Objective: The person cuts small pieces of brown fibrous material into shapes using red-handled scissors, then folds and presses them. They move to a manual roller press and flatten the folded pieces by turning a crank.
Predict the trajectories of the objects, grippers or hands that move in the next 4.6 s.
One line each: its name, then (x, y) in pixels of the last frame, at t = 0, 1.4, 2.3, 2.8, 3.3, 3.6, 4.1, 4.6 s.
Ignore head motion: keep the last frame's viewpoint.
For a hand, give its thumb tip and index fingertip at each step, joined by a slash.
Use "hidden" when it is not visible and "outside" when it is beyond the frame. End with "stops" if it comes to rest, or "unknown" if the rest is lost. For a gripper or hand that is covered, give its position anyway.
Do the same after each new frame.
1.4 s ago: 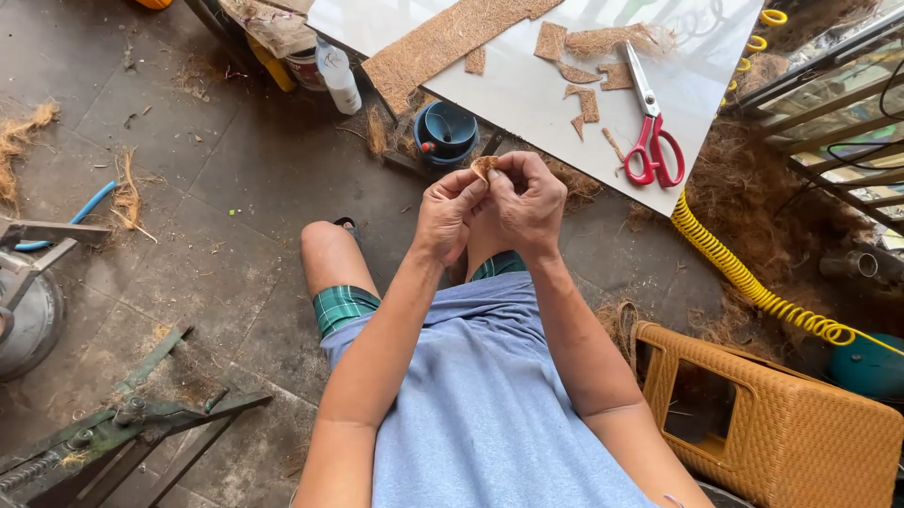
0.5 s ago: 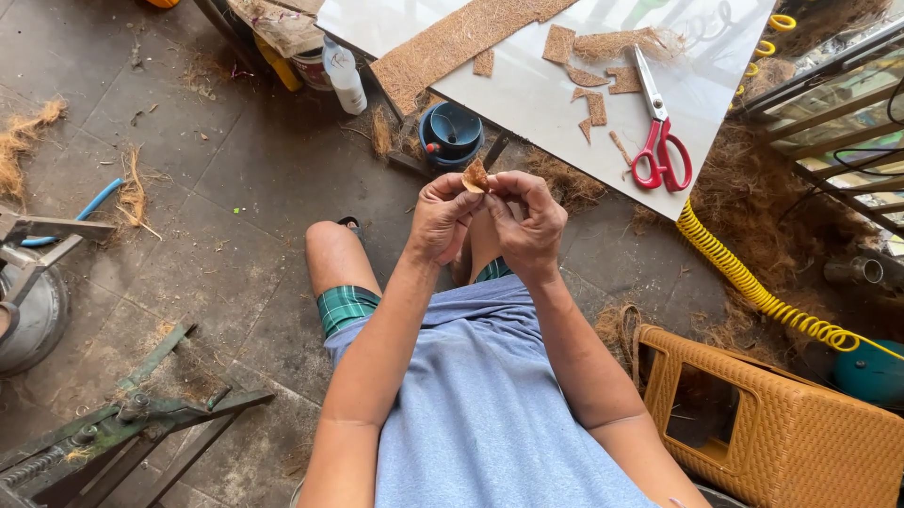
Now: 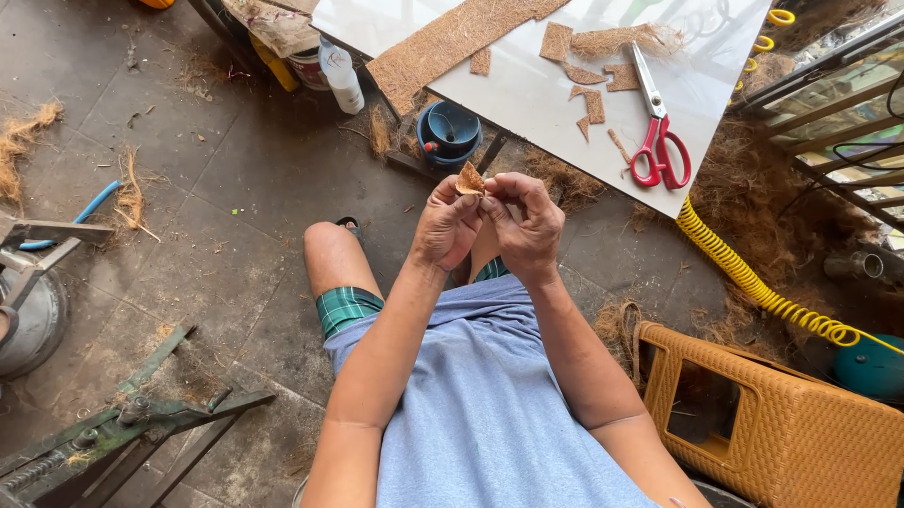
small pointed brown fiber piece: (470, 179) (502, 155) (523, 54) (522, 66) (539, 97) (514, 103) (523, 127) (524, 121)
plain brown fiber patch: (555, 41) (555, 41) (557, 30) (583, 12) (555, 63) (541, 106) (537, 125) (547, 123)
left hand: (477, 196)/(468, 183) (492, 168)/(487, 136) (508, 64)/(520, 33) (511, 72)/(518, 59) (530, 97)/(525, 80) (529, 114)/(529, 94) (525, 138)/(526, 122) (516, 139)/(518, 114)
right hand: (484, 195)/(498, 176) (512, 173)/(529, 157) (540, 49)/(562, 26) (594, 7)/(601, 10) (551, 64)/(573, 40) (538, 93)/(529, 94) (535, 131)/(539, 128) (556, 128)/(557, 130)

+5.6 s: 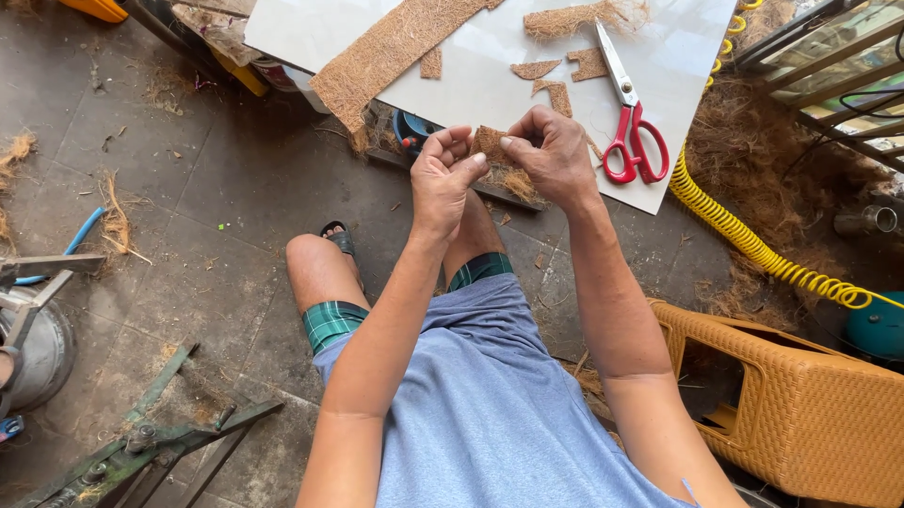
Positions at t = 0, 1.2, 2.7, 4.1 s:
right hand: (508, 141)/(506, 141) (503, 146)/(503, 146) (495, 156)/(505, 120) (507, 142)/(513, 143)

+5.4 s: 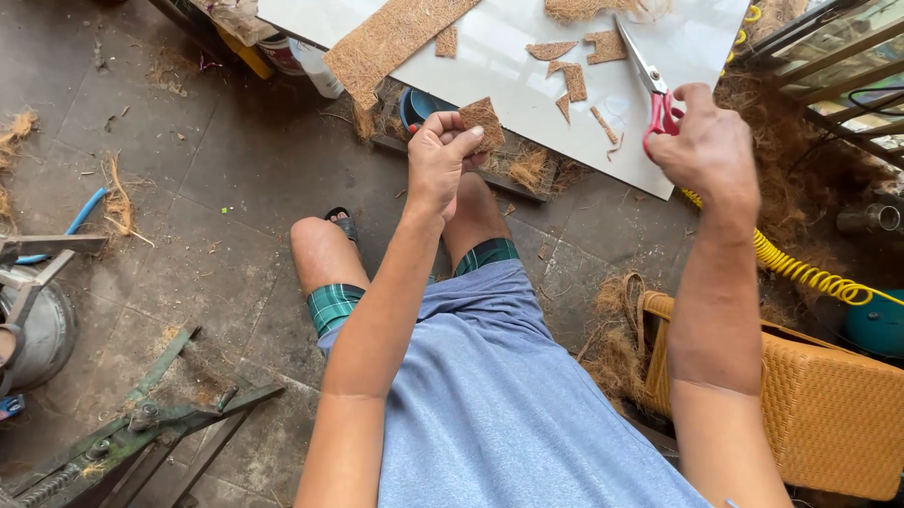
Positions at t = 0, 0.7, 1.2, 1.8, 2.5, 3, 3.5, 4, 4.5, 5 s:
red-handled scissors: (658, 96) (572, 194) (537, 192) (539, 191) (546, 198) (548, 196) (553, 197) (560, 205) stops
plain brown fiber patch: (482, 123) (494, 132) (490, 132) (496, 135) (500, 138) (502, 137) (509, 143) (512, 150) stops
left hand: (481, 129)/(467, 124) (493, 128)/(485, 125) (495, 130)/(486, 122) (501, 132)/(496, 124) (506, 139)/(506, 129) (510, 142)/(503, 128) (519, 150)/(512, 134) (517, 167)/(507, 145) (516, 171)/(504, 148) (512, 172)/(503, 148)
right hand: (660, 139)/(680, 99) (578, 251)/(574, 201) (550, 245)/(539, 201) (547, 243)/(541, 202) (553, 252)/(548, 211) (554, 252)/(550, 201) (560, 253)/(555, 205) (571, 262)/(566, 211) (572, 262)/(568, 215) (570, 263)/(568, 219)

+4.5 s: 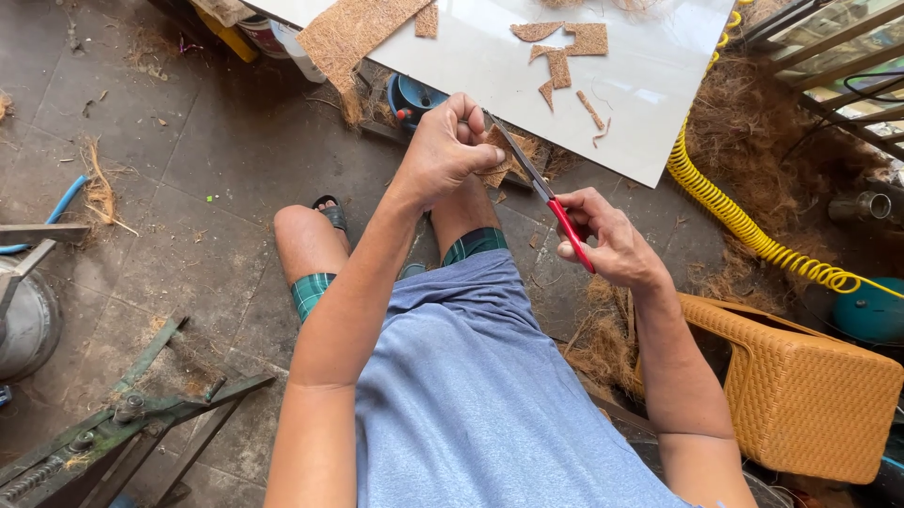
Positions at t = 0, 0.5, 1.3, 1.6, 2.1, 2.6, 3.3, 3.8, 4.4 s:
red-handled scissors: (547, 196) (547, 197) (516, 185) (518, 181) (516, 182) (517, 183) (522, 185) (524, 189) (527, 192)
plain brown fiber patch: (490, 138) (489, 140) (481, 106) (485, 104) (491, 108) (491, 108) (493, 115) (496, 120) (497, 127)
left hand: (498, 158)/(485, 134) (494, 160)/(484, 134) (479, 105)/(456, 103) (481, 105)/(459, 98) (491, 106)/(470, 102) (490, 107)/(470, 99) (495, 114)/(473, 102) (496, 121)/(476, 107) (498, 129)/(480, 114)
right hand: (555, 253)/(552, 203) (554, 253)/(553, 208) (509, 238)/(519, 188) (509, 232)/(519, 184) (507, 231)/(518, 183) (508, 233)/(518, 186) (517, 236)/(524, 189) (521, 240)/(527, 195) (524, 245)/(530, 202)

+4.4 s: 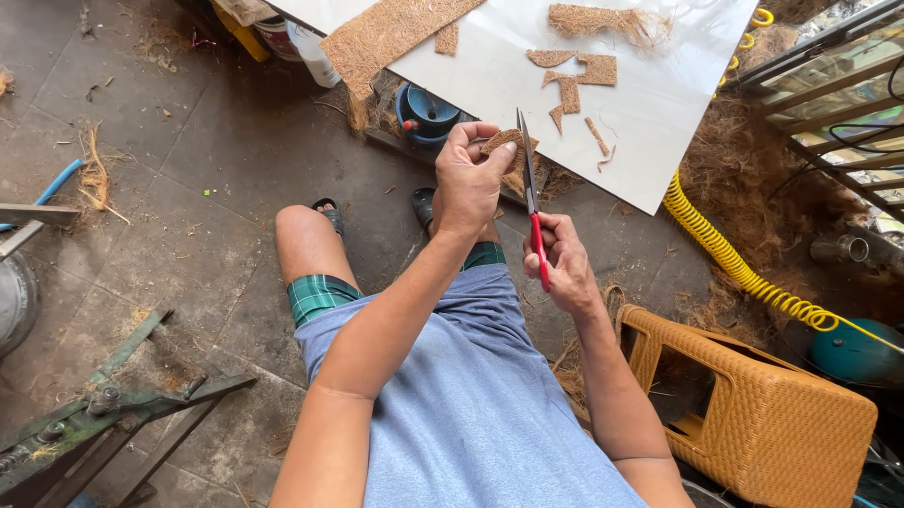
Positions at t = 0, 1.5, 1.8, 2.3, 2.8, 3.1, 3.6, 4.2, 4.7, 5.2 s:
red-handled scissors: (533, 209) (540, 211) (544, 211) (554, 208) (586, 176) (683, 125) (685, 62) stops
plain brown fiber patch: (508, 144) (506, 148) (506, 151) (502, 149) (473, 141) (472, 117) (500, 96) (494, 93) (530, 113) (523, 123)
notched brown fiber piece: (597, 69) (597, 69) (597, 69) (597, 69) (597, 69) (597, 69) (597, 69) (597, 68) (573, 102) (537, 108)
left hand: (509, 145)/(493, 130) (515, 156)/(500, 131) (518, 160)/(503, 135) (511, 159)/(500, 134) (466, 138)/(461, 134) (466, 121)/(456, 99) (493, 102)/(485, 95) (485, 105)/(477, 104) (518, 124)/(513, 118) (512, 133)/(506, 127)
right hand: (527, 260)/(534, 218) (534, 263)/(539, 220) (536, 262)/(542, 218) (541, 261)/(551, 217) (561, 225)/(586, 185) (637, 164)/(687, 138) (653, 119)/(672, 95) (603, 71)/(615, 62) (582, 104)/(588, 99) (541, 122)/(549, 119)

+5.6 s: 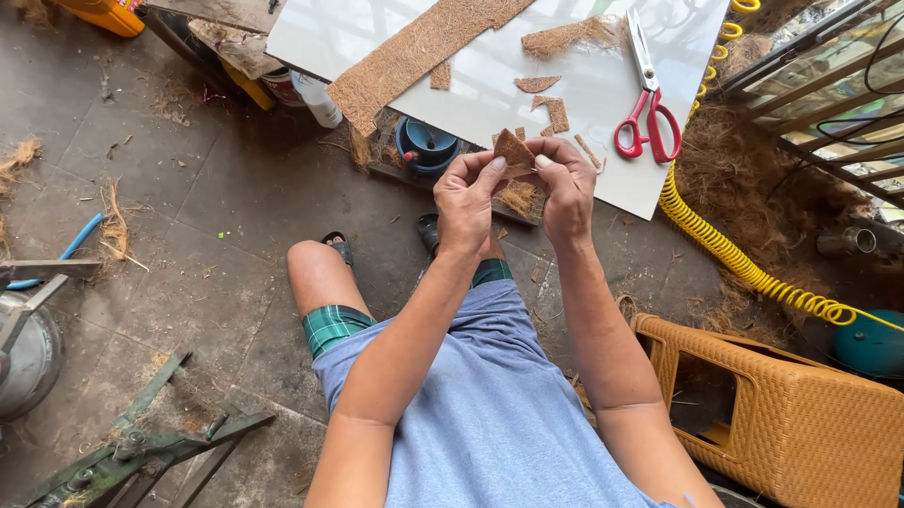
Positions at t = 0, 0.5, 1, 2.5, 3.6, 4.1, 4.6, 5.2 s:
plain brown fiber patch: (514, 152) (516, 148) (506, 160) (500, 155) (495, 154) (491, 157) (498, 159) (504, 166)
notched brown fiber piece: (514, 135) (504, 141) (508, 139) (487, 147) (480, 150) (473, 151) (480, 153) (487, 161)
left hand: (505, 158)/(497, 151) (503, 167)/(487, 139) (495, 171)/(491, 147) (493, 174)/(492, 152) (489, 175)/(491, 155) (484, 175)/(483, 156) (492, 180)/(493, 160) (498, 183)/(498, 169)
right hand: (535, 157)/(526, 145) (532, 144)/(532, 146) (519, 154)/(523, 151) (514, 159)/(519, 159) (511, 155)/(517, 157) (504, 181)/(519, 148) (511, 171)/(518, 163) (519, 175)/(524, 167)

